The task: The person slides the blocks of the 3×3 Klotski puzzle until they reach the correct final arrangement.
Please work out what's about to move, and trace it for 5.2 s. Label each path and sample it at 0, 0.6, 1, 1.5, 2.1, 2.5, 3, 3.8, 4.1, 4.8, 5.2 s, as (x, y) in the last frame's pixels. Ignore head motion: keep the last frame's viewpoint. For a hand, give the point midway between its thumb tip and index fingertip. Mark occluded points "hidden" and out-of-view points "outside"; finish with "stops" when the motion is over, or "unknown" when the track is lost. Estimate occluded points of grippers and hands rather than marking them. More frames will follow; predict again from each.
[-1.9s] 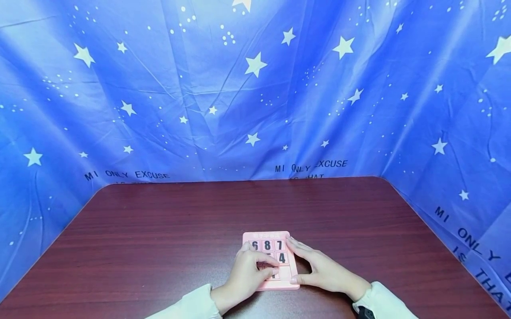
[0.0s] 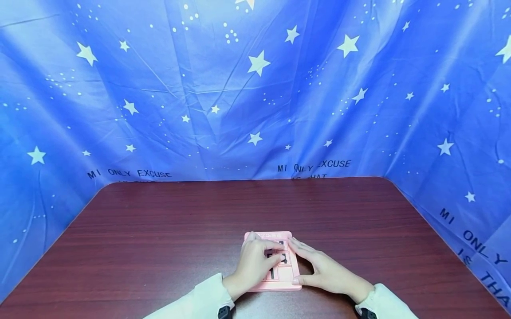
pink tile numbered 4: (283, 259) (285, 263) (285, 271) stops
pink tile numbered 7: (281, 245) (281, 245) (281, 245) (281, 245) (281, 245) (280, 247) (281, 250) (283, 260) stops
left hand: (287, 254) (288, 259) (290, 269) (289, 267) (284, 248) (285, 242) (287, 247) (287, 255) (282, 248) (272, 242) (274, 243)

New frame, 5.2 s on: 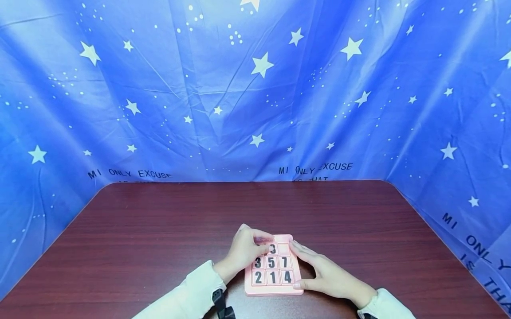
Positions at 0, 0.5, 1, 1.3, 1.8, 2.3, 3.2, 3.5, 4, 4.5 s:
pink tile numbered 8: (272, 249) (280, 249) stops
pink tile numbered 6: (258, 248) (258, 248) (258, 248) (258, 248) (257, 249) (262, 249) (270, 249) stops
pink tile numbered 3: (257, 262) (257, 262) (257, 262) (257, 262) (257, 262) (257, 262) (257, 262) (258, 262) (257, 254) (258, 249)
left hand: (275, 245) (284, 247) (287, 244) (276, 241) (261, 247) (265, 249) (269, 251) (263, 261) (262, 253) (263, 248)

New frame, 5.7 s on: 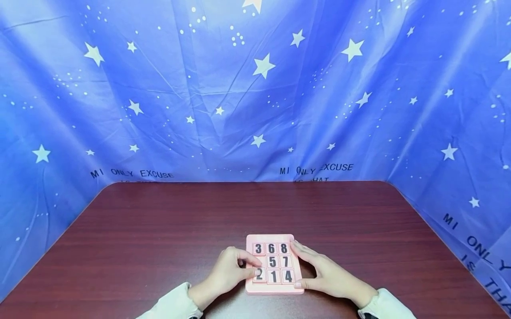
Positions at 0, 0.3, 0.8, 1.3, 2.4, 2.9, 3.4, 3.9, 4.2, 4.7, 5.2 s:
pink tile numbered 2: (259, 274) (259, 267) (259, 263) stops
pink tile numbered 1: (274, 276) (274, 276) (274, 276) (274, 276) (274, 276) (274, 276) (273, 275) (269, 276) (264, 276) (260, 277) (260, 276)
left hand: (264, 271) (264, 264) (264, 259) (276, 270) (267, 266) (268, 264) (275, 270) (272, 271) (267, 271) stops

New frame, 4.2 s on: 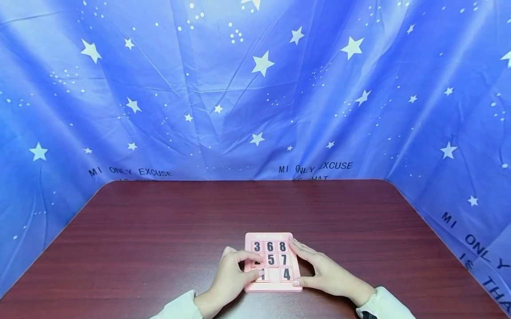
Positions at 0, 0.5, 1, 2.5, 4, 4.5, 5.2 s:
pink tile numbered 4: (287, 274) (287, 274) (287, 274) (283, 274) (272, 274) stops
pink tile numbered 7: (284, 260) (284, 260) (284, 260) (284, 260) (285, 259) (285, 263) (286, 274)
left hand: (266, 269) (262, 270) (264, 269) (290, 275) (290, 264) (292, 264) (292, 277)

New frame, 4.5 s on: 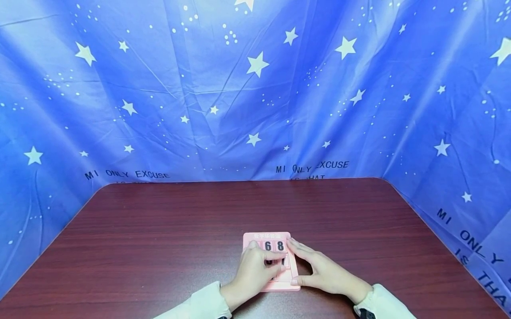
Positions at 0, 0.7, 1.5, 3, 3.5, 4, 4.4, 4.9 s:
pink tile numbered 7: (283, 262) (284, 273) stops
pink tile numbered 8: (280, 245) (280, 245) (280, 246) (282, 259) stops
left hand: (290, 264) (289, 276) (283, 247) (282, 253) (270, 244) (276, 244) (282, 244) (273, 245)

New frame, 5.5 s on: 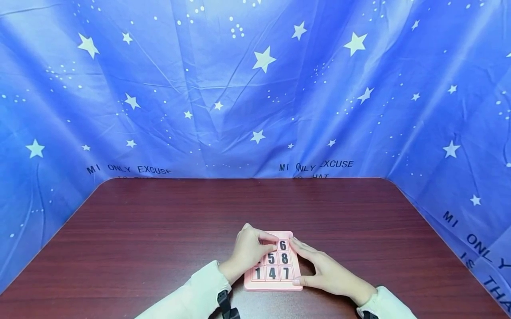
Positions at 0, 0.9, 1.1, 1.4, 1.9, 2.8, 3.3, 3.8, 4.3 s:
pink tile numbered 3: (257, 245) (257, 245) (257, 245) (262, 246) (270, 246) stops
pink tile numbered 2: (257, 260) (257, 260) (257, 260) (257, 260) (257, 260) (257, 253) (257, 245) stops
left hand: (280, 245) (257, 244) (257, 244) (262, 244) (269, 244) (261, 252) (261, 244) (264, 255) (262, 271)

